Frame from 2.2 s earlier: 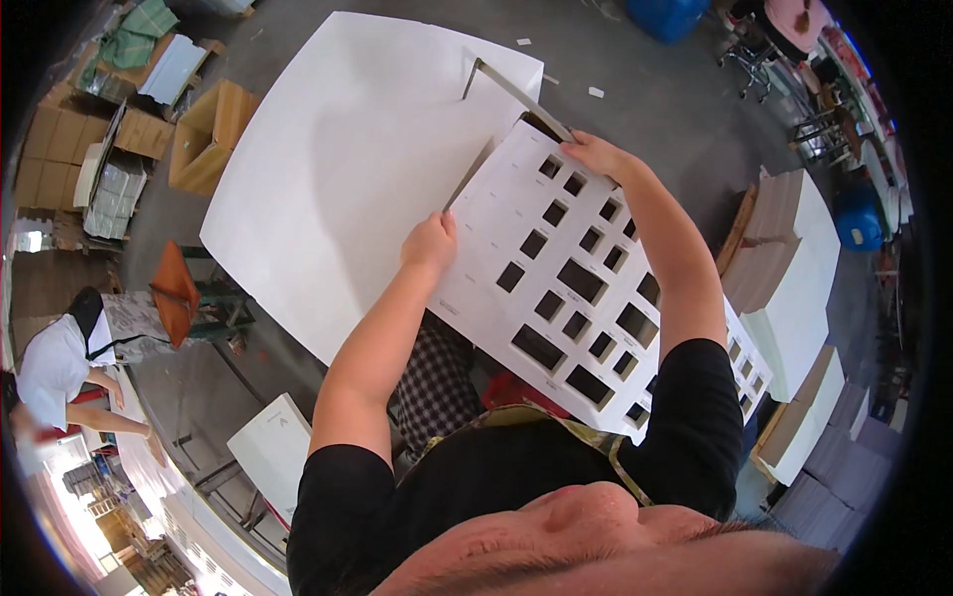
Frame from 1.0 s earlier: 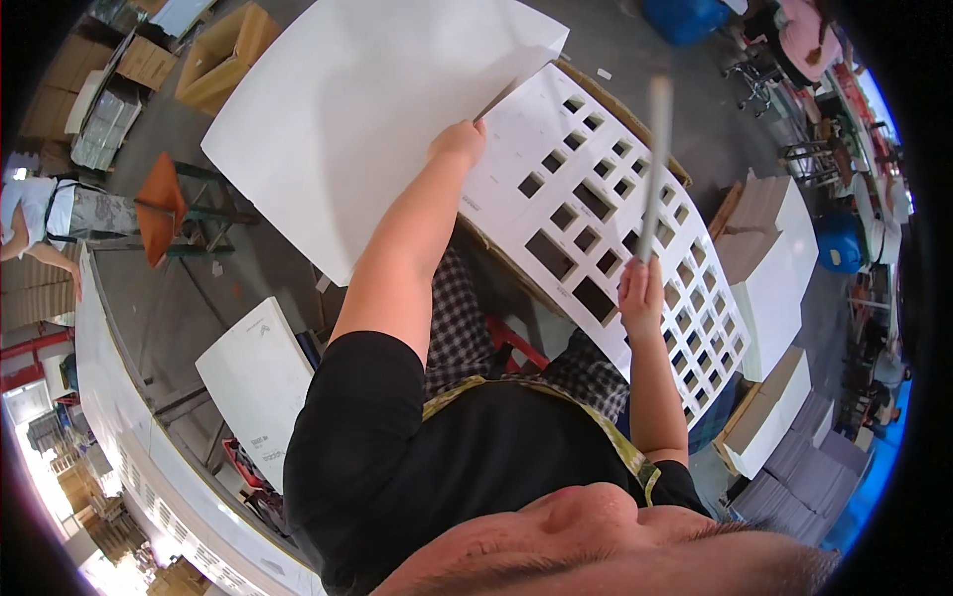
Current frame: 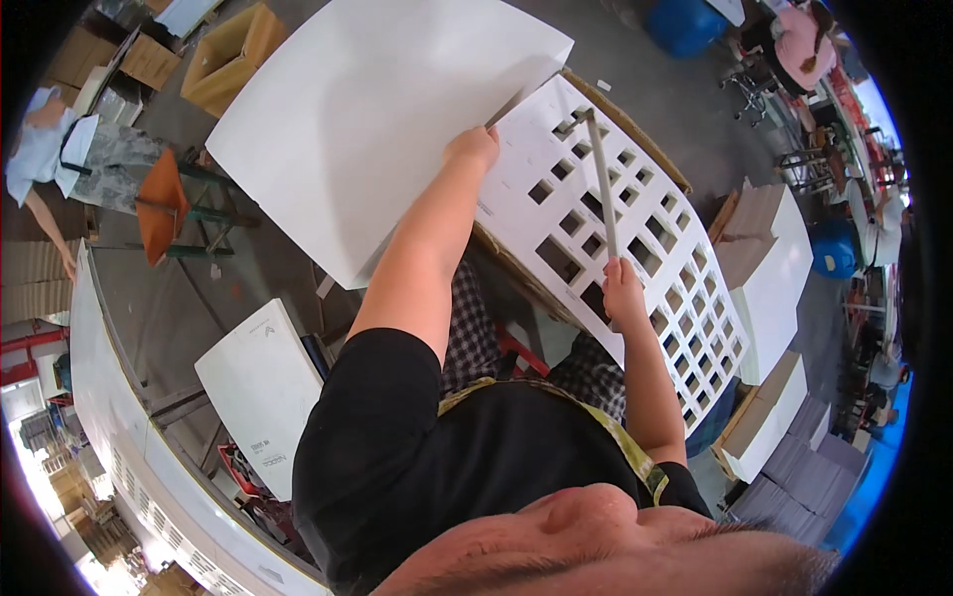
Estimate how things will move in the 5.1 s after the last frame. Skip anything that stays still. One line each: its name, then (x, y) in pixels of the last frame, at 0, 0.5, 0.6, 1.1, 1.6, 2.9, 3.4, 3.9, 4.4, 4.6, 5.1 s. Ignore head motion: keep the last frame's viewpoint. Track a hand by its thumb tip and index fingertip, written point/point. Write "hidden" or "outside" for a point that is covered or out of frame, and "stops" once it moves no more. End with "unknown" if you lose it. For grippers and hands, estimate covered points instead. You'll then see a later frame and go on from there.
stack of white die-cut sheets with rectangular holes: (637, 246) (628, 247) (629, 249) (631, 261) (630, 262) (637, 255) (637, 254) (630, 258) (629, 255) (631, 258) (645, 265)
metal stripping hammer: (605, 191) (645, 188) (668, 214) (581, 210) (608, 201) (612, 176) (723, 183) (767, 259) (709, 238) (706, 232) (735, 238)
left hand: (491, 124)/(481, 137) (489, 127)/(479, 139) (490, 127)/(481, 139) (490, 126)/(480, 139) (491, 127)/(481, 140) (491, 131)/(479, 144) (484, 129)/(473, 138) (471, 129)/(458, 139) (471, 124)/(458, 134) (471, 124)/(457, 135) (489, 116)/(474, 126)
right hand: (610, 261)/(609, 274) (622, 278)/(615, 285) (619, 297)/(614, 301) (597, 292)/(598, 300) (601, 295)/(599, 305) (621, 253)/(614, 257) (707, 242)/(709, 250) (732, 295)/(735, 299) (693, 281)/(690, 279) (688, 284)/(688, 282) (715, 302)/(723, 292)

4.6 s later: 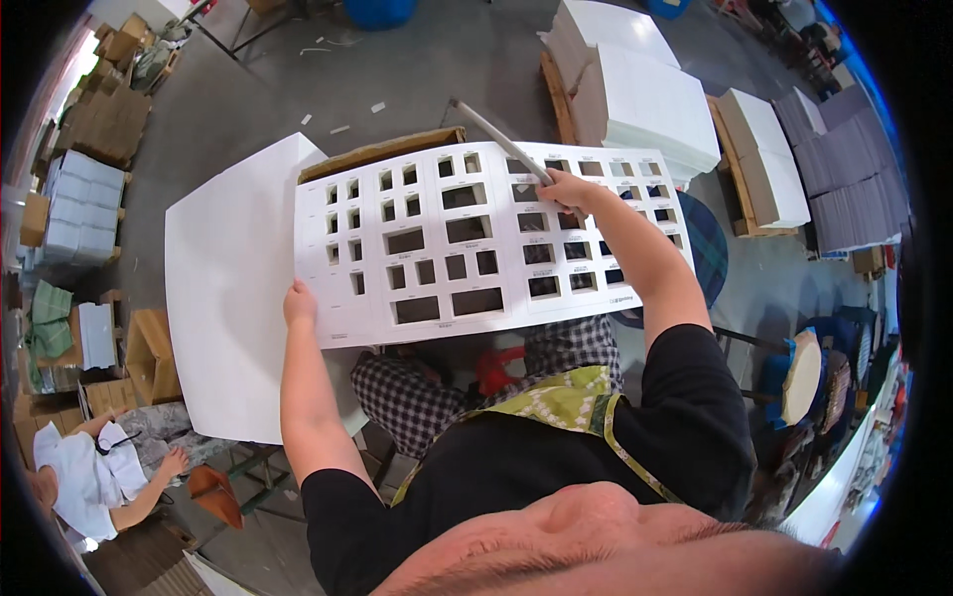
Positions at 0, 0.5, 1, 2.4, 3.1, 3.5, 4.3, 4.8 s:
stack of white die-cut sheets with rectangular holes: (476, 231) (480, 230) (483, 234) (504, 248) stops
metal stripping hammer: (503, 142) (516, 121) (503, 118) (531, 155) (436, 243) (429, 266) (433, 282) (428, 280)
left hand: (296, 278)/(301, 288) (294, 265)/(299, 275) (310, 276)/(318, 290) (315, 302)/(326, 315) stops
right hand: (536, 193)/(538, 189) (562, 183)/(563, 165) (562, 177)/(564, 164) (578, 200)/(580, 196) (517, 268)/(534, 266) (511, 295)/(530, 295) (506, 306)/(527, 302) (502, 306)/(523, 304)

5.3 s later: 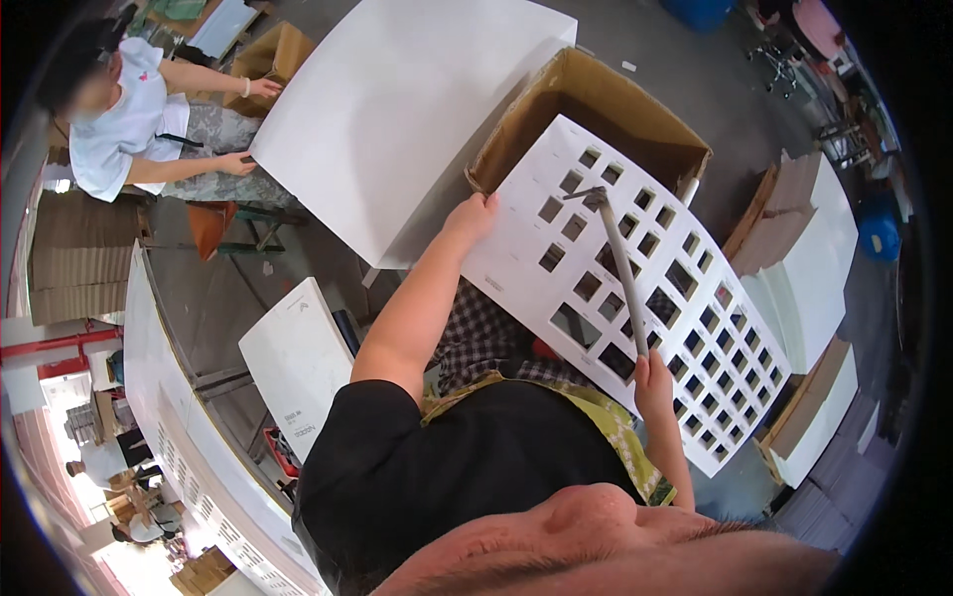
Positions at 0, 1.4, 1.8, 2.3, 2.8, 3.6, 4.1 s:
metal stripping hammer: (625, 276) (633, 204) (630, 204) (623, 202) (692, 210) (673, 232) (607, 218)
left hand: (493, 194)/(481, 205) (538, 148)/(527, 161) stops
right hand: (641, 355)/(642, 366) (644, 290)/(644, 302) (641, 289)/(643, 297) (640, 289)/(642, 294) (648, 289)/(650, 294) (645, 292)/(650, 297) (629, 288)/(637, 297)

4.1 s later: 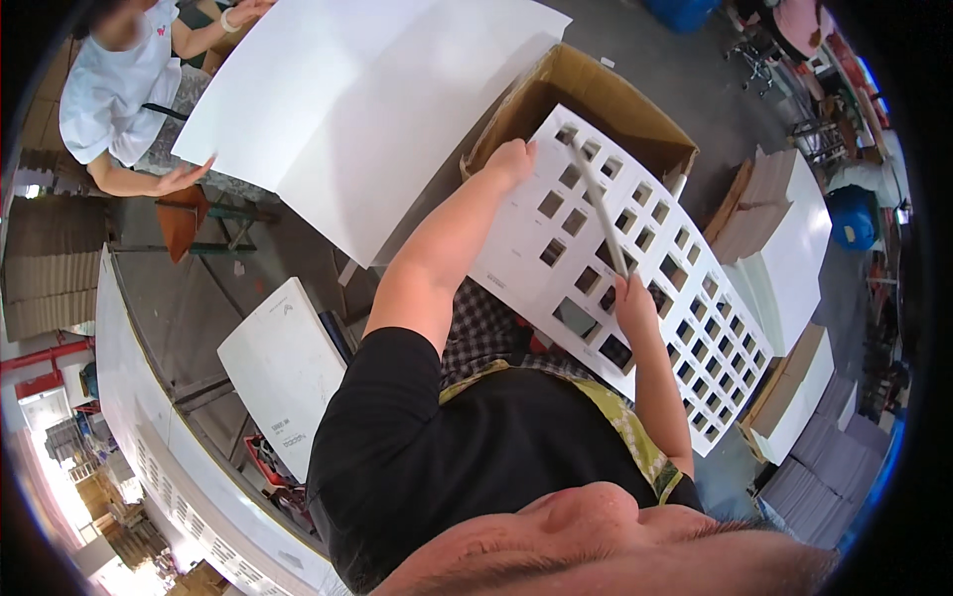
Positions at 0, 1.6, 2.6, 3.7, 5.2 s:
metal stripping hammer: (602, 213) (609, 231) (642, 230) (616, 254) (623, 245)
left hand: (535, 142)/(523, 156) (539, 144)/(533, 150) (545, 140)/(541, 144) (540, 144)/(534, 156) (537, 156)/(526, 162)
right hand: (624, 280)/(631, 289) (624, 308)/(628, 314) (627, 314)/(631, 319) (621, 339)/(625, 343) (623, 337)/(625, 345)

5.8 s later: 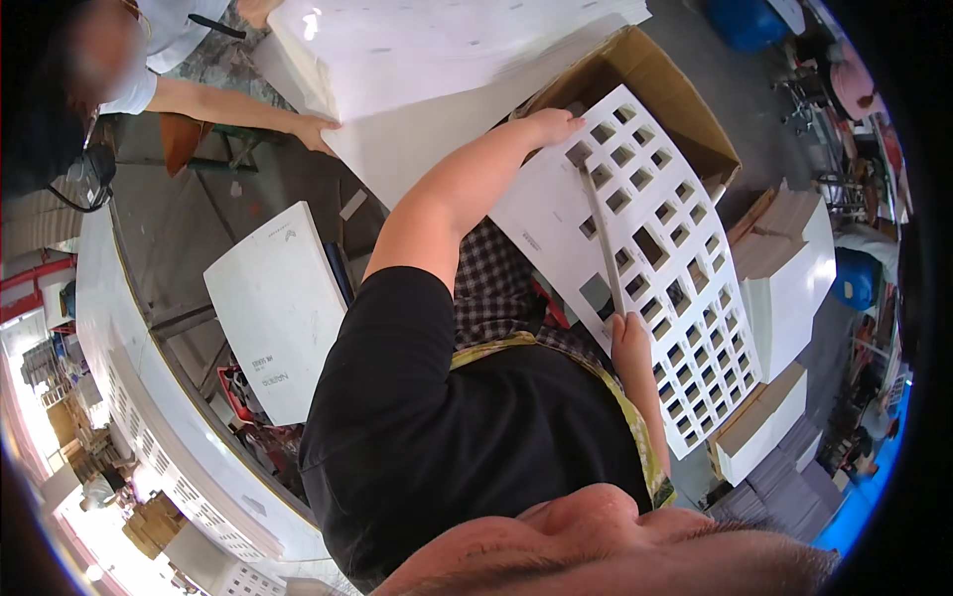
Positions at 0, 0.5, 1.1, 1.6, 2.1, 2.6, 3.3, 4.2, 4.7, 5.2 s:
metal stripping hammer: (603, 241) (762, 266) (734, 178) (733, 174) (767, 197) (758, 196) (754, 203) (625, 234) (655, 229) (681, 287)
left hand: (585, 122)/(569, 128) (582, 134)/(572, 135) (580, 148)/(582, 139) (586, 146)/(589, 130) (627, 128)/(627, 126) (627, 134)/(622, 131) (583, 134)/(578, 147) (585, 134)/(568, 136) stops
right hand: (625, 321)/(630, 330) (707, 322)/(704, 329) (727, 233)/(731, 238) (721, 231)/(721, 231) (743, 244)/(742, 244) (734, 247)/(735, 245) (728, 249)/(728, 247) (622, 317)/(618, 323) (631, 322)/(624, 326) (626, 331)/(622, 329)

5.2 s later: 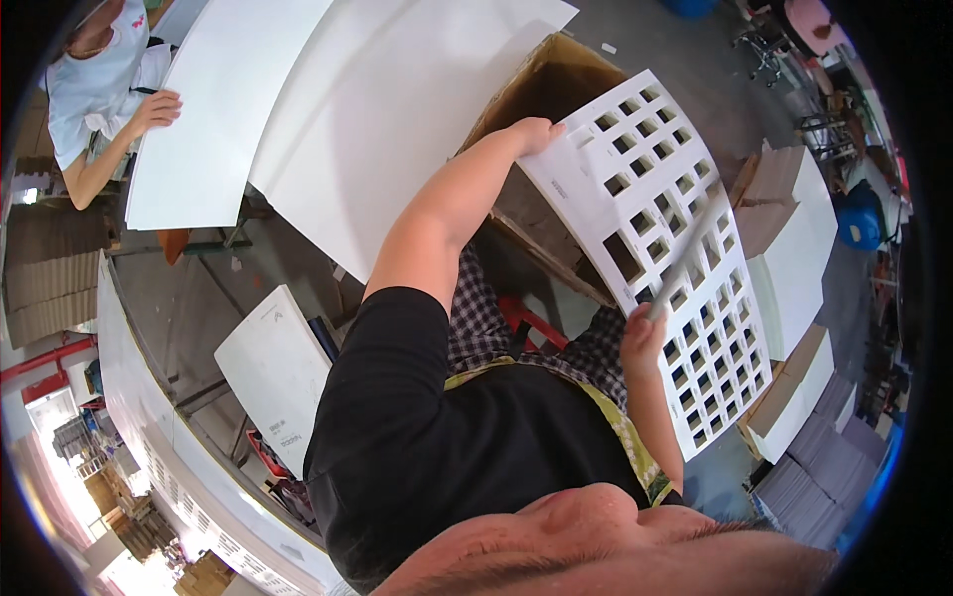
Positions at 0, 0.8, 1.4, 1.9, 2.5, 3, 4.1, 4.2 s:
metal stripping hammer: (685, 250) (615, 212) (664, 227) (645, 213) (643, 218) (654, 231) (652, 247) (650, 245)
left hand: (562, 127)/(548, 138) (562, 129)/(545, 137) (561, 126)/(545, 136) (571, 128)/(568, 146) (575, 139)/(572, 146) (560, 138)/(555, 133) (574, 143)/(568, 145) (571, 142)/(564, 143)
right hand: (640, 308)/(637, 309) (626, 296)/(628, 305) (635, 303)/(637, 307) (638, 312)/(634, 320) (634, 311)/(632, 319) (640, 321)/(638, 329) (631, 334)/(638, 341) (632, 332)/(637, 339)

